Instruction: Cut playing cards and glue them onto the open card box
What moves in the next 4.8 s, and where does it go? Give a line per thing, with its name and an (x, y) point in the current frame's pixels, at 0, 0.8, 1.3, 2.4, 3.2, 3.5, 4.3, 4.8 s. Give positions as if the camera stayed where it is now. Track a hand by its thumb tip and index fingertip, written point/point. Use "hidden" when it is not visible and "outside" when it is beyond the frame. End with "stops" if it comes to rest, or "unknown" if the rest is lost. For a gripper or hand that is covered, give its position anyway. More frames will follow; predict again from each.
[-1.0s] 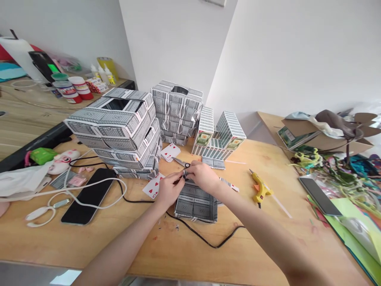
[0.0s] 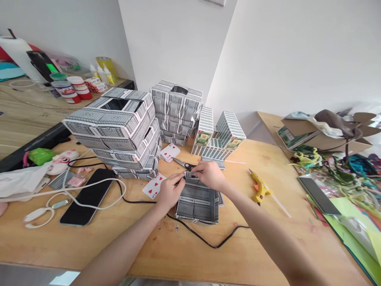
right hand: (195, 173)/(190, 174) (195, 173)/(191, 175) (195, 175)/(195, 176) (196, 176)/(193, 177) (195, 175)/(185, 175) (195, 176)/(184, 175) (191, 178)/(186, 177) (198, 180)/(194, 183)

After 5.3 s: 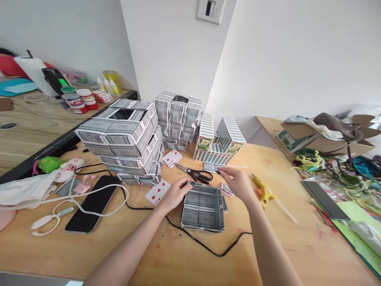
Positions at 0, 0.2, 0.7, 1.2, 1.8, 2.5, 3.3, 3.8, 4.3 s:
open playing-card box: (202, 208) (202, 207) (191, 204) stops
folded playing-card strip: (227, 190) (227, 189) (226, 176) (210, 178) (205, 179) (204, 177) (198, 178) stops
left hand: (191, 185)/(195, 184) (191, 186)/(195, 184) (182, 183)/(187, 181) (194, 182)/(197, 183) (194, 181)/(197, 181) (194, 180)/(197, 182) stops
right hand: (220, 176)/(216, 173) (231, 186)/(229, 183) (229, 178)/(224, 176) (217, 177)/(210, 177) (215, 178)/(208, 178) (216, 179)/(209, 179) (206, 179)/(202, 180) stops

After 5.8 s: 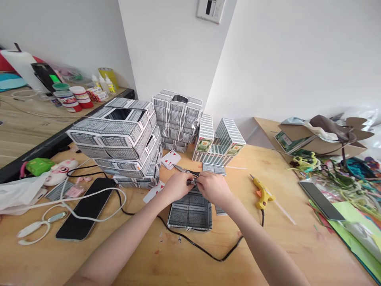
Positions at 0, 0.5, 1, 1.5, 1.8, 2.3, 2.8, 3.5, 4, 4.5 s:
right hand: (199, 182)/(200, 186) (199, 183)/(200, 186) (200, 184)/(200, 187) (199, 182)/(201, 185) (199, 184)/(200, 187) (198, 182)/(199, 185) (208, 186)/(199, 182) stops

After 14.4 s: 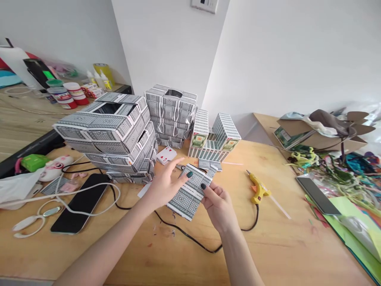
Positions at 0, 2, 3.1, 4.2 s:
folded playing-card strip: (210, 175) (205, 173) (205, 173) (205, 181)
left hand: (188, 178)/(187, 163) (189, 183)/(191, 172) (190, 181)/(191, 173) (179, 175)/(188, 173)
right hand: (204, 185)/(197, 178) (201, 185)/(193, 184) (204, 178)/(192, 175) (208, 176)/(205, 173)

